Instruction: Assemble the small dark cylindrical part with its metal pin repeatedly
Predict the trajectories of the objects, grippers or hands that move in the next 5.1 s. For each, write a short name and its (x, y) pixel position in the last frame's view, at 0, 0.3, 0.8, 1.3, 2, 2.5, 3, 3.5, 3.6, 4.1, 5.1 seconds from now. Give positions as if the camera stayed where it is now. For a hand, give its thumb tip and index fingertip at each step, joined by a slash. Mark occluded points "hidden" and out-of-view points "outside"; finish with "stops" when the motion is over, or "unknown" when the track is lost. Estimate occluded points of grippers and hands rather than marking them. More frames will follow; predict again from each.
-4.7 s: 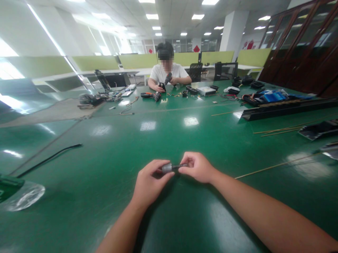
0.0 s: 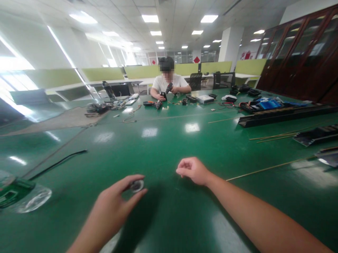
right hand: (176, 172)/(179, 172) (178, 174)/(177, 166) (177, 174)/(177, 167) (178, 163)/(179, 168) (177, 165)/(178, 166) (178, 165)/(178, 165) stops

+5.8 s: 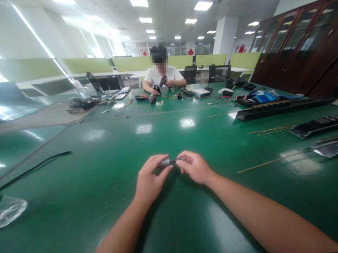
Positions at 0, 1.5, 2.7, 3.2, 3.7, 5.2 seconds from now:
right hand: (177, 163)/(177, 162) (181, 155)/(181, 159) (184, 148)/(184, 159) (183, 149)/(183, 160) (181, 151)/(182, 160) (176, 160)/(179, 164)

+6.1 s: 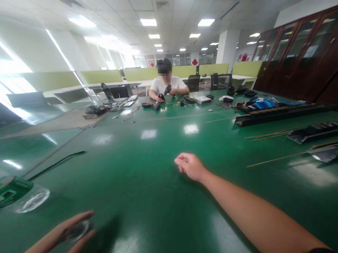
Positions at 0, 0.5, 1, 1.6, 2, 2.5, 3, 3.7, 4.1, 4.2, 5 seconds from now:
right hand: (175, 161)/(177, 164) (179, 161)/(178, 165) (179, 169)/(175, 159) (173, 167)/(173, 170) (174, 168)/(173, 168) (175, 169)/(173, 168) (175, 168)/(174, 167) (174, 168)/(174, 167) (174, 168)/(175, 167) (174, 168)/(175, 167) (175, 165)/(175, 164)

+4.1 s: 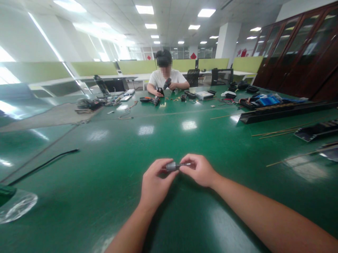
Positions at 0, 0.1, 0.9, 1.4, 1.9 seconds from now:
small dark cylindrical part with metal pin: (171, 167) (171, 166) (167, 164) (166, 163) (163, 162)
left hand: (176, 170)/(174, 162) (176, 169)/(173, 162) (173, 168)/(169, 158) (172, 166)/(167, 157) (170, 163)/(163, 158)
right hand: (180, 169)/(181, 167) (180, 168)/(181, 167) (181, 165)/(181, 164) (181, 163)/(181, 162) (190, 151)/(188, 160)

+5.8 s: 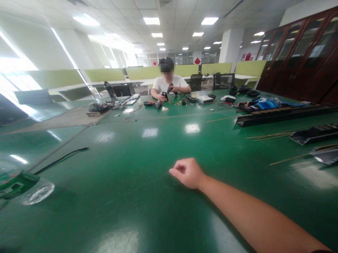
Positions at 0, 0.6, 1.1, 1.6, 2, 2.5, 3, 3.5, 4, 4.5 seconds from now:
small dark cylindrical part with metal pin: hidden (148, 187) (163, 169) (165, 170) (165, 170) (166, 170) (166, 168) stops
right hand: (170, 171)/(176, 176) (169, 175)/(173, 176) (174, 176)/(170, 165) (173, 177)/(170, 163) (173, 173)/(171, 169) (174, 173)/(171, 168) (172, 171)/(171, 169) (174, 170)/(174, 168) stops

